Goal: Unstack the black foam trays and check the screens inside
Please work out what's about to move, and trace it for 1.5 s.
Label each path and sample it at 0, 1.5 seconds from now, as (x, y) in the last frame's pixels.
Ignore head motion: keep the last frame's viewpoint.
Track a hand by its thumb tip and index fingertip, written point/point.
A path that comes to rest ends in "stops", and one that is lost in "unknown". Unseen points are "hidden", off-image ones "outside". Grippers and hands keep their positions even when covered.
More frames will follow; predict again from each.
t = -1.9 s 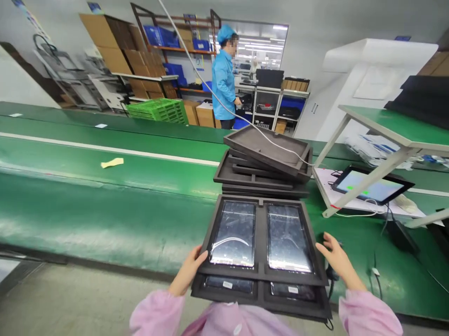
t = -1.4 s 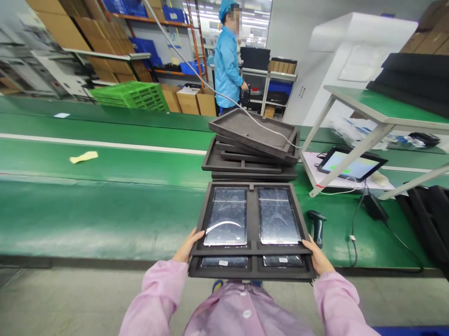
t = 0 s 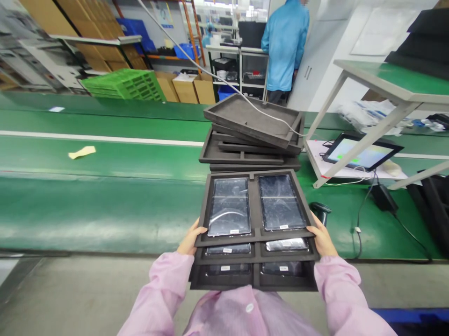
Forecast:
black foam screen tray: (257, 251) (264, 245)

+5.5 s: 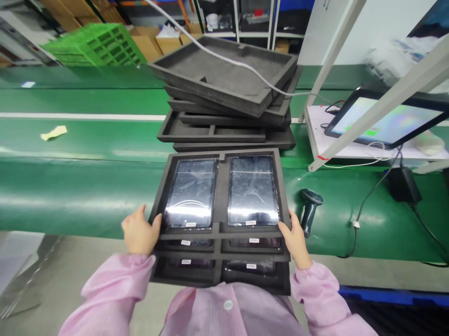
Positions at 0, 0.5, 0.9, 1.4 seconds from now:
black foam screen tray: (222, 193) (221, 194) (221, 194) (186, 196)
glossy tablet screen: (192, 193) (197, 192) (175, 195) (240, 192)
left hand: (161, 213)/(147, 205) (187, 193)/(174, 199) (159, 200)/(160, 199) (226, 191)/(225, 193)
right hand: (282, 222)/(287, 206) (271, 200)/(271, 197) (273, 193)/(273, 194) (274, 191)/(275, 192)

